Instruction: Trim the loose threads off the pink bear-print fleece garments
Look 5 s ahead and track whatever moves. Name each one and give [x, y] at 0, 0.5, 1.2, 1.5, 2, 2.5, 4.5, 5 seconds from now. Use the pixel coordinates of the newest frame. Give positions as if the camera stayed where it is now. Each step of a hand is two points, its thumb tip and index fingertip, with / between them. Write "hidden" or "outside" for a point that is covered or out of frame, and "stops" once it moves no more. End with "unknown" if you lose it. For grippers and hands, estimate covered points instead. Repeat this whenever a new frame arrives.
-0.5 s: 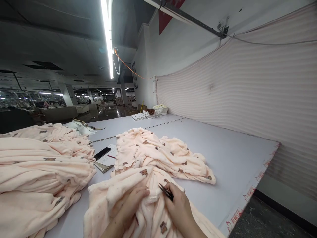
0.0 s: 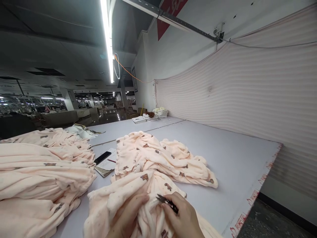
black thread snips: [167, 202] [161, 204] [186, 201] [195, 200] [180, 185] [175, 194] [185, 198] [194, 198]
pink bear-print fleece garment: [144, 205] [144, 207] [150, 203] [152, 204] [150, 201] [149, 200] [148, 208] [153, 206]

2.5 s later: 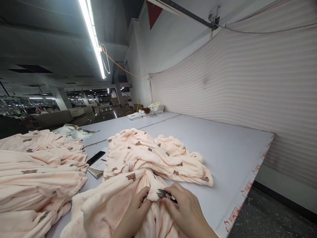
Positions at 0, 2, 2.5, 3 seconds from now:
black thread snips: [167, 195] [178, 199] [188, 197] [185, 158]
pink bear-print fleece garment: [139, 204] [137, 213] [143, 209] [146, 178]
left hand: [154, 196]/[156, 199] [132, 181]/[134, 181] [135, 197]/[138, 188] [159, 179]/[162, 178]
right hand: [168, 197]/[163, 194] [175, 200]/[179, 203] [181, 192]/[176, 197] [181, 156]/[179, 156]

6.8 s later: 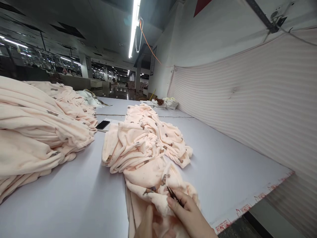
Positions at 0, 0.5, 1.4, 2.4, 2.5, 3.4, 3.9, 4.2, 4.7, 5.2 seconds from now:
black thread snips: [174, 196] [178, 199] [169, 194] [171, 200] [170, 199] [180, 196] [186, 194] [179, 195] [164, 204] [177, 182]
pink bear-print fleece garment: [151, 180] [152, 179] [152, 179] [154, 178] [155, 178] [156, 173] [156, 180] [156, 180] [154, 180] [153, 178]
right hand: [167, 198]/[167, 206] [180, 199]/[172, 196] [169, 194]/[163, 189] [175, 203]/[169, 197] [175, 201]/[169, 196] unknown

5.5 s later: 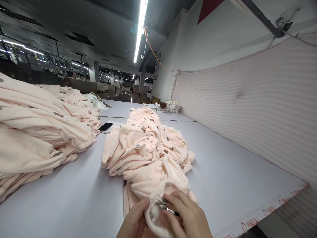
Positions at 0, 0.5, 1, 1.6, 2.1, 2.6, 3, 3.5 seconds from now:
black thread snips: [166, 206] [173, 204] [177, 201] outside [178, 212] [176, 214] [173, 200] [173, 206]
left hand: [153, 198]/[163, 198] [152, 193]/[164, 194] [154, 193]/[169, 198] [160, 173]/[167, 173] [156, 221]/[156, 217] [152, 220]/[149, 205] [151, 202]/[164, 200] [150, 197]/[163, 193]
right hand: [169, 211]/[163, 199] [172, 206]/[166, 202] [171, 199]/[165, 194] outside [182, 220]/[173, 216] [176, 221]/[168, 207] [172, 202]/[168, 197] [166, 209]/[162, 199]

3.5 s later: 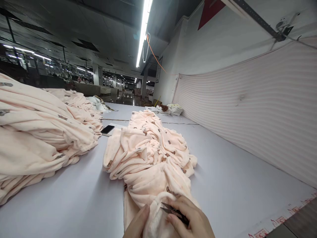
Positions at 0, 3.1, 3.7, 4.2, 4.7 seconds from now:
black thread snips: [174, 212] [173, 204] [170, 206] [186, 197] outside
right hand: [167, 216]/[163, 205] [175, 208]/[170, 197] [174, 210]/[167, 199] [175, 194]/[174, 199] outside

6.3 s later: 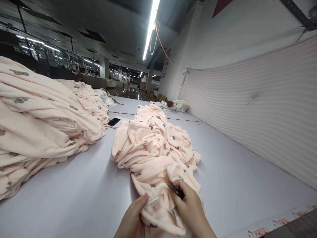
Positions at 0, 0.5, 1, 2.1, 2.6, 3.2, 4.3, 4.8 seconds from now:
black thread snips: [176, 190] [168, 197] [174, 192] [160, 188] [167, 189] [171, 191] [180, 198] [184, 196]
left hand: [150, 192]/[159, 192] [149, 188]/[161, 187] [151, 184]/[161, 185] [150, 182]/[159, 182] [151, 182]/[162, 183] [152, 181]/[165, 182] [168, 185]/[172, 183] [170, 183]/[171, 179]
right hand: [173, 191]/[172, 191] [166, 199]/[162, 192] [167, 196]/[164, 186] [163, 191]/[158, 184] [164, 189]/[159, 184] [168, 192]/[163, 185] [177, 199]/[172, 191] [181, 196]/[175, 189]

